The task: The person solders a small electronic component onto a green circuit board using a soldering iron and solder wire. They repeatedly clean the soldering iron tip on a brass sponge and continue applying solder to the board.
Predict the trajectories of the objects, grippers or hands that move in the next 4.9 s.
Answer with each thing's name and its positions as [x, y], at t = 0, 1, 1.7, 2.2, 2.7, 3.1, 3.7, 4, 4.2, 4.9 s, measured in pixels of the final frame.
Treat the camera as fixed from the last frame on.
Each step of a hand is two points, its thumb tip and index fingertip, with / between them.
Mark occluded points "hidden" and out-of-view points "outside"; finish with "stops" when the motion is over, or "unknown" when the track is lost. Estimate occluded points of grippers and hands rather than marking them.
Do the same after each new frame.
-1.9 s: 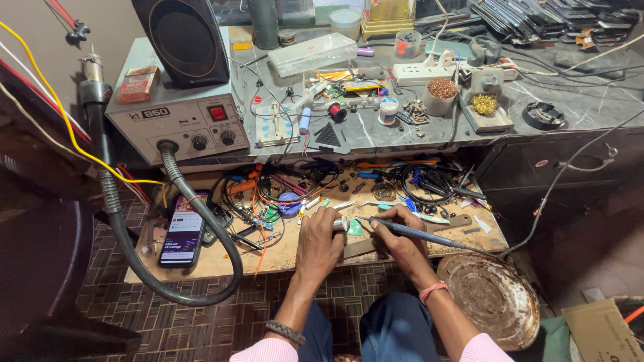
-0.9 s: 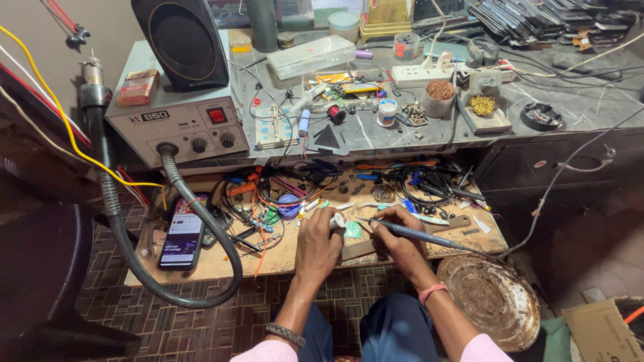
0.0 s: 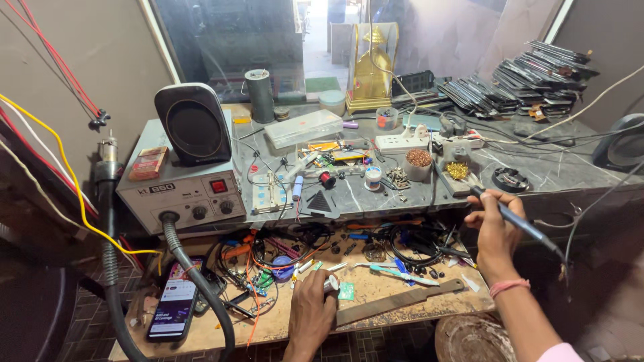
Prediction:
blue-handled soldering iron: [511, 216] [467, 186] [479, 172] [455, 181] [460, 179] [489, 164] [467, 173] [487, 167] [501, 167] [455, 180]
right hand: [486, 193]/[485, 192] [456, 177]/[459, 172] [462, 168]/[467, 172] [448, 179]/[451, 171] [456, 175]/[458, 171] [463, 164]/[466, 166] [455, 171]/[457, 168] [461, 163]/[462, 168] [467, 162]/[466, 167] [450, 176]/[452, 168]

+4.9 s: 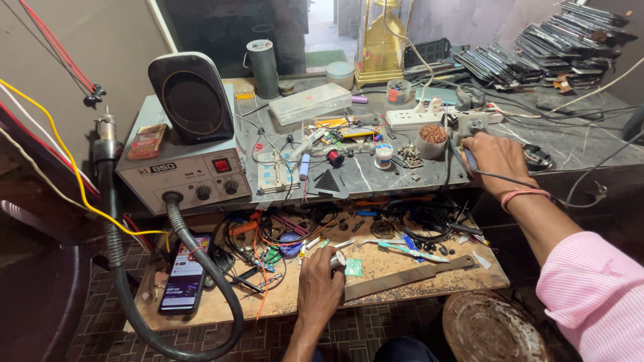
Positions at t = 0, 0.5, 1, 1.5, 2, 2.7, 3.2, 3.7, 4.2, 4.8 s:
blue-handled soldering iron: [470, 159] [478, 155] [518, 135] [530, 147] [429, 248] [417, 271] [418, 268] [404, 276] [403, 273] [407, 271]
small solder wire spool: [337, 260] [336, 261] [336, 261] [335, 261] [337, 261] [339, 263] [339, 261] [349, 267] [350, 268] [344, 262]
left hand: [335, 271]/[334, 261] [335, 270]/[334, 260] [334, 271]/[332, 260] [335, 270]/[333, 260] [335, 269]/[335, 259] [344, 272]/[336, 262] [342, 271]/[339, 254] [358, 273]/[349, 266] [360, 273]/[348, 269] [352, 267]/[344, 267]
right hand: [464, 155]/[467, 146] [467, 153]/[469, 147] [492, 129]/[487, 137] [503, 133]/[503, 137] [412, 230]/[410, 217] [378, 259]/[378, 254] [380, 255]/[376, 247] [369, 274]/[367, 260] stops

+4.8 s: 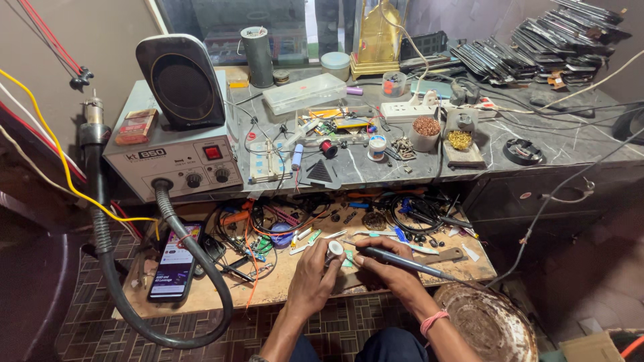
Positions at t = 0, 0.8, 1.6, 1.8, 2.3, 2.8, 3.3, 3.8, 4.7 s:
blue-handled soldering iron: [396, 259] [419, 256] [408, 264] [402, 267] [404, 265] [407, 265] [405, 265] [412, 259] [424, 274]
right hand: [358, 258]/[357, 246] [386, 238]/[376, 234] [372, 254]/[374, 248] [371, 253]/[374, 244] [370, 255]/[371, 250] [370, 260]/[371, 258] [370, 260]/[370, 256] [379, 252]/[381, 261] [393, 256]/[396, 242]

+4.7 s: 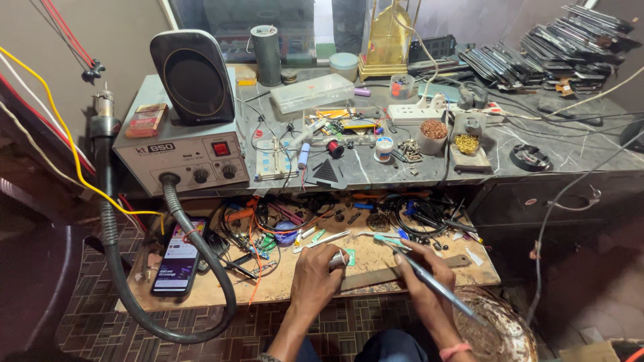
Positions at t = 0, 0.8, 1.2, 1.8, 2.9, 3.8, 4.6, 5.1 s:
blue-handled soldering iron: [429, 279] [414, 317] [406, 326] [386, 321] [428, 304] [383, 331] [381, 332] [401, 316]
right hand: [398, 259]/[401, 245] [395, 298]/[398, 284] [385, 305]/[390, 290] [371, 302]/[377, 288] [399, 286]/[394, 289] [374, 310]/[370, 289] [373, 309]/[370, 288] [382, 298]/[386, 282]

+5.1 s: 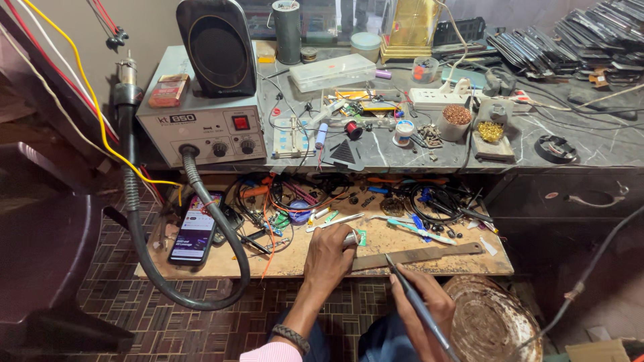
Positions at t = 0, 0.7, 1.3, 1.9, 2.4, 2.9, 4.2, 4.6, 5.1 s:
blue-handled soldering iron: [416, 300] [440, 290] [399, 314] [398, 314] [427, 302] [393, 315] [443, 283] [457, 274] [559, 161]
right hand: [397, 281]/[402, 266] [410, 271]/[409, 264] [399, 303]/[384, 278] [395, 306]/[380, 282] [402, 281]/[404, 266] [388, 300]/[377, 280] [414, 265]/[417, 251] [428, 249]/[429, 239] [541, 140]/[533, 135]

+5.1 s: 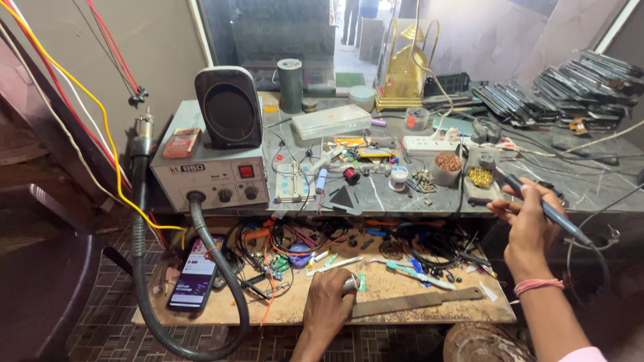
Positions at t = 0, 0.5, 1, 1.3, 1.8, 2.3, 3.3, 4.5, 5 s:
blue-handled soldering iron: [545, 207] [489, 200] [483, 198] [533, 181] [517, 180] [495, 181] [518, 192] [430, 285] [416, 295]
right hand: [526, 187]/[519, 182] [482, 190]/[485, 178] [479, 188]/[480, 177] [496, 168]/[493, 173] [490, 170]/[491, 174] [483, 177]/[485, 173] [493, 176]/[495, 175] [394, 275]/[393, 267] [384, 285]/[385, 278]

